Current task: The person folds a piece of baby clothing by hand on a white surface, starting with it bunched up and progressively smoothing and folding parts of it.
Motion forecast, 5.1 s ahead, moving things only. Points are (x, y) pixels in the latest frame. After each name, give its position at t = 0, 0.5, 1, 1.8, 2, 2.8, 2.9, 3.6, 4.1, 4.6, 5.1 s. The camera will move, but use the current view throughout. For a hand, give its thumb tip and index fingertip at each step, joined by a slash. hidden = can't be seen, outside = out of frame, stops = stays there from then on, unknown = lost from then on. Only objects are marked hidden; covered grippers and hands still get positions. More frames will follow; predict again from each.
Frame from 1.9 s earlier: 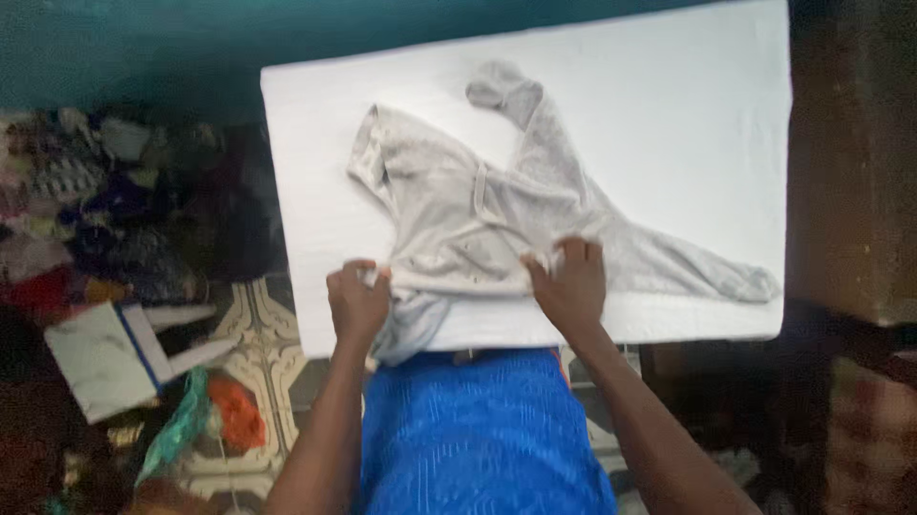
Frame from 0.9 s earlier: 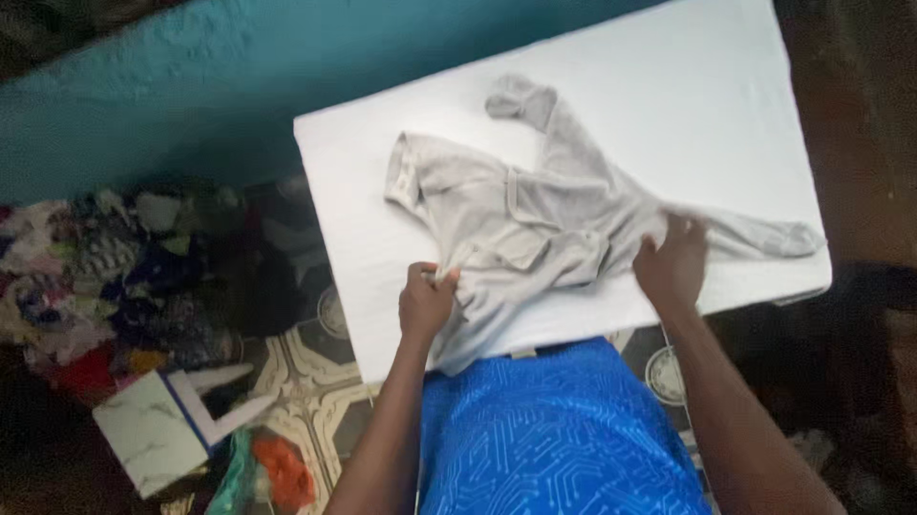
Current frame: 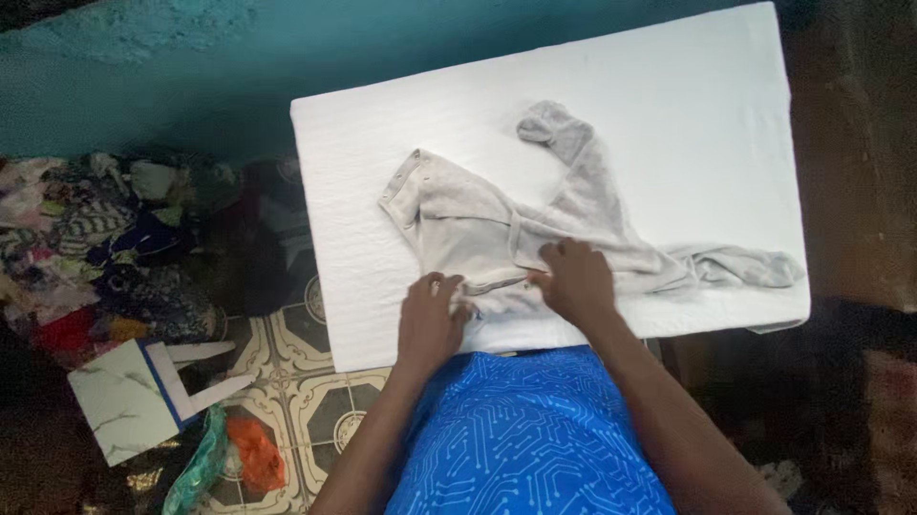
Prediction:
light grey baby onesie: (542, 240) (577, 258) (590, 257) (582, 252) (586, 243) (572, 258) (578, 264) (517, 179) (528, 165) (531, 184) (537, 175)
left hand: (460, 304)/(452, 277) (473, 328)/(463, 302) (470, 311)/(457, 301) (475, 231)/(461, 211) (491, 211)/(482, 182) (414, 271)/(405, 253) (430, 260)/(410, 238) (416, 263)/(411, 255) (430, 240)/(412, 230) (481, 292)/(467, 293) (496, 303)/(495, 284)
right hand: (540, 271)/(551, 254) (667, 266)/(683, 250) (511, 250)/(518, 230) (606, 254)/(598, 238) (598, 255)/(589, 248) (633, 284)/(656, 295) (647, 276)/(668, 299) (566, 117)/(608, 83) (490, 297)/(515, 302) (633, 285)/(642, 263) (541, 282)/(545, 271)

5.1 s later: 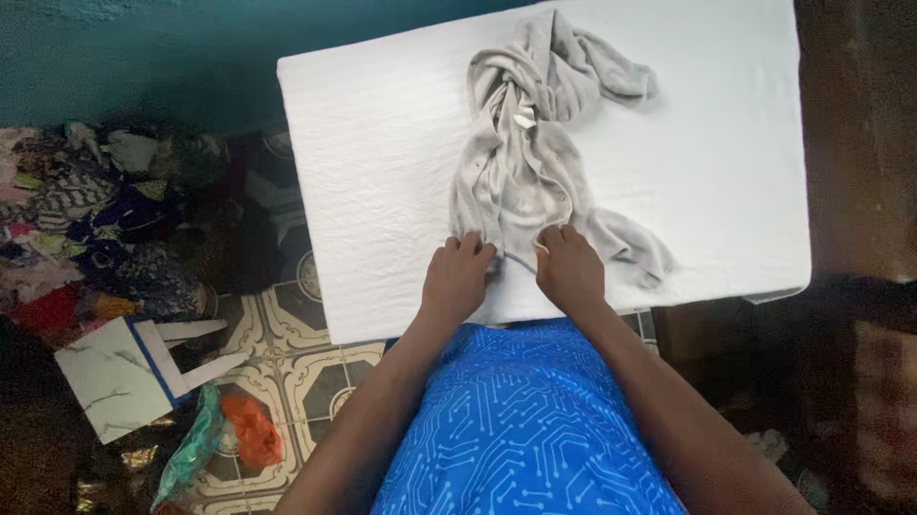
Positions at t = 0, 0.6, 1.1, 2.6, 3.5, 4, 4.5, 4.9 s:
light grey baby onesie: (533, 140) (530, 141) (532, 135) (546, 121) (541, 122) (544, 119) stops
left hand: (492, 273)/(491, 254) (483, 252)/(477, 242) (457, 218)/(453, 208) (513, 210)/(518, 202) (510, 212)/(515, 202) (510, 212)/(514, 202) (510, 208)/(512, 201) (521, 210)/(516, 207)
right hand: (537, 252)/(541, 240) (544, 272)/(532, 259) (563, 211)/(556, 199) (534, 212)/(548, 193) (535, 212)/(548, 205) (530, 213)/(543, 210) (527, 210)/(539, 209) (535, 206)/(550, 204)

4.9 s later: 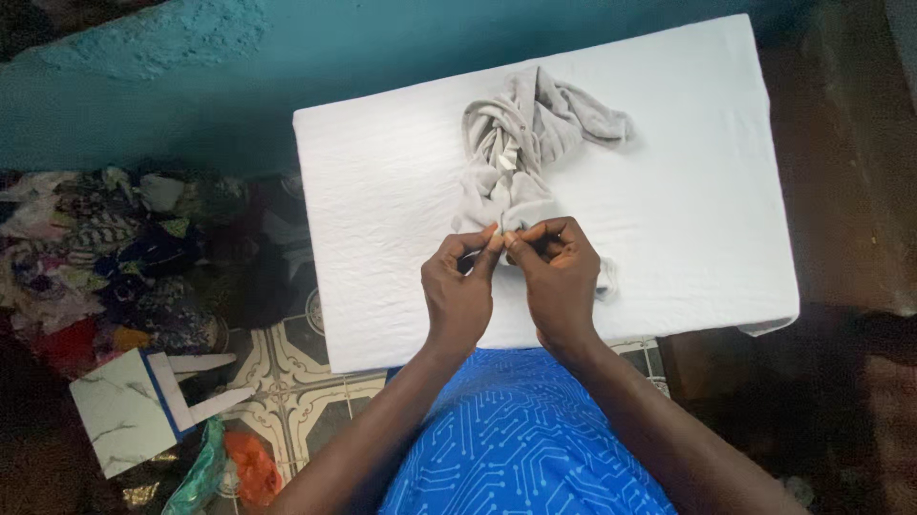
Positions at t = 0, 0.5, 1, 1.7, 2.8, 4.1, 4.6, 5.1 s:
light grey baby onesie: (520, 157) (523, 164) (517, 172) (518, 171) (528, 170) (503, 149) (439, 119) (476, 151)
left hand: (499, 240)/(496, 238) (514, 271)/(510, 270) (503, 274)/(500, 267) (500, 283)/(491, 280) (502, 285)/(494, 283) (457, 203)/(460, 194) (398, 135)/(404, 113) (421, 169)/(426, 175)
right hand: (511, 236)/(525, 235) (533, 272)/(551, 262) (523, 288)/(527, 283) (521, 284)/(523, 275) (518, 289)/(527, 280) (497, 214)/(508, 205) (419, 135)/(432, 116) (480, 176)/(497, 151)

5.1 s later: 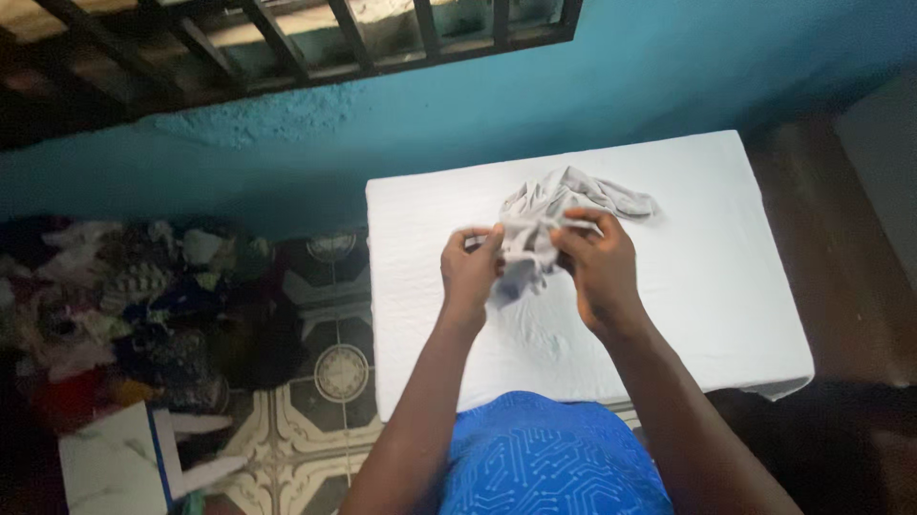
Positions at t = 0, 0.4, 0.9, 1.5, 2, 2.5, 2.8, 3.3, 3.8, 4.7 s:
light grey baby onesie: (547, 215) (534, 228) (546, 217) (553, 211) (557, 214) (557, 207) (555, 209) (555, 211) (540, 226) (547, 227)
left hand: (499, 227)/(496, 232) (534, 293)/(532, 313) (498, 255)/(495, 257) (522, 253)/(523, 249) (529, 250)/(525, 244) (535, 249)/(519, 235) (536, 251)/(512, 226) (536, 261)/(508, 234) (516, 302)/(509, 314) (481, 276)/(488, 287)
right hand: (557, 234)/(566, 215) (573, 279)/(579, 261) (559, 273)/(565, 258) (545, 260)/(552, 254) (549, 258)/(559, 252) (548, 257)/(559, 250) (553, 255)/(566, 247) (550, 261)/(564, 260) (537, 346)/(540, 336) (574, 278)/(568, 274)

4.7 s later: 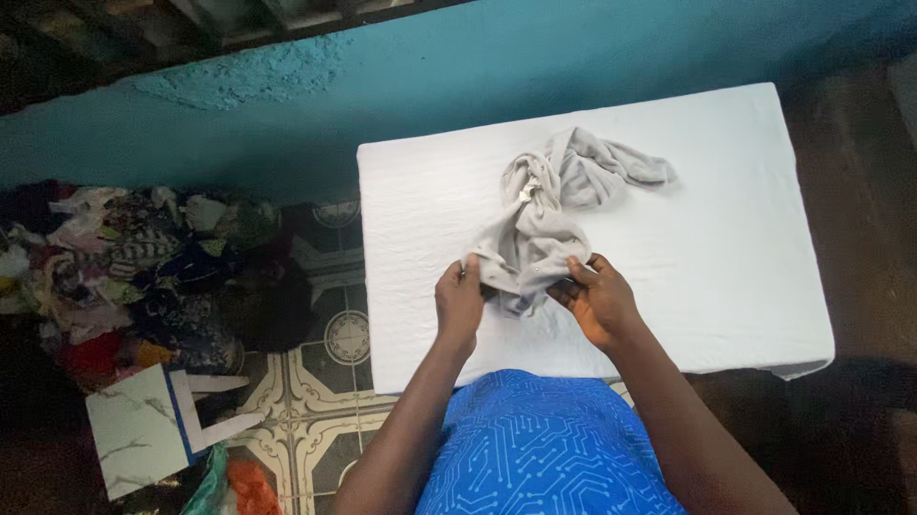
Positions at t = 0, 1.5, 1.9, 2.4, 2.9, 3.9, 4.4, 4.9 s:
left hand: (473, 257)/(482, 268) (523, 256)/(511, 249) (522, 259)/(518, 252) (522, 259)/(519, 255) (519, 259)/(506, 249) (514, 258)/(490, 249) stops
right hand: (572, 260)/(566, 255) (534, 267)/(546, 245) (534, 272)/(541, 262) (543, 267)/(552, 266) (538, 265)/(545, 261) (529, 266)/(531, 261) stops

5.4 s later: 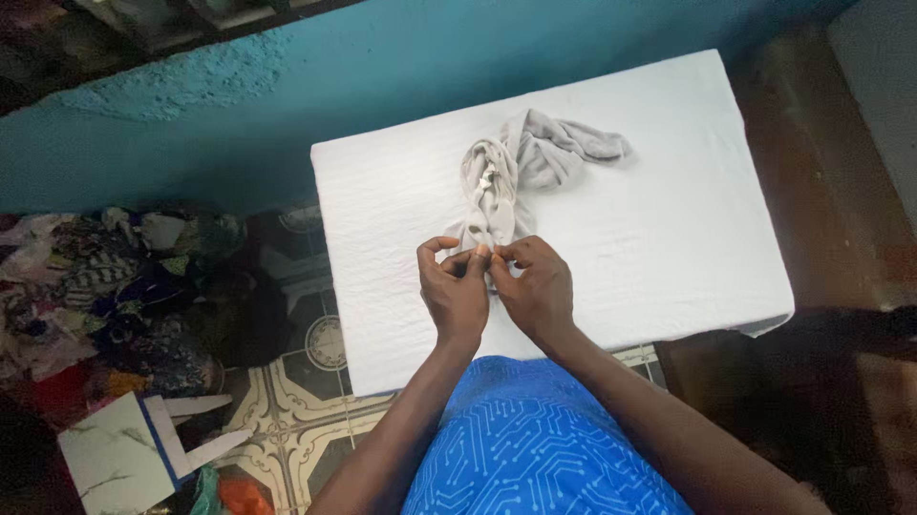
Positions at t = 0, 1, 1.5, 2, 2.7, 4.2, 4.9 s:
left hand: (482, 248)/(455, 244) (479, 272)/(460, 252) (444, 242)/(474, 255) (458, 245)/(478, 255) (452, 242)/(473, 242) (486, 261)/(485, 264) (489, 255)/(485, 249)
right hand: (494, 260)/(499, 254) (497, 300)/(500, 294) (499, 308)/(498, 301) (497, 282)/(502, 287) (508, 273)/(506, 261) (519, 259)/(530, 229) (501, 255)/(519, 224)

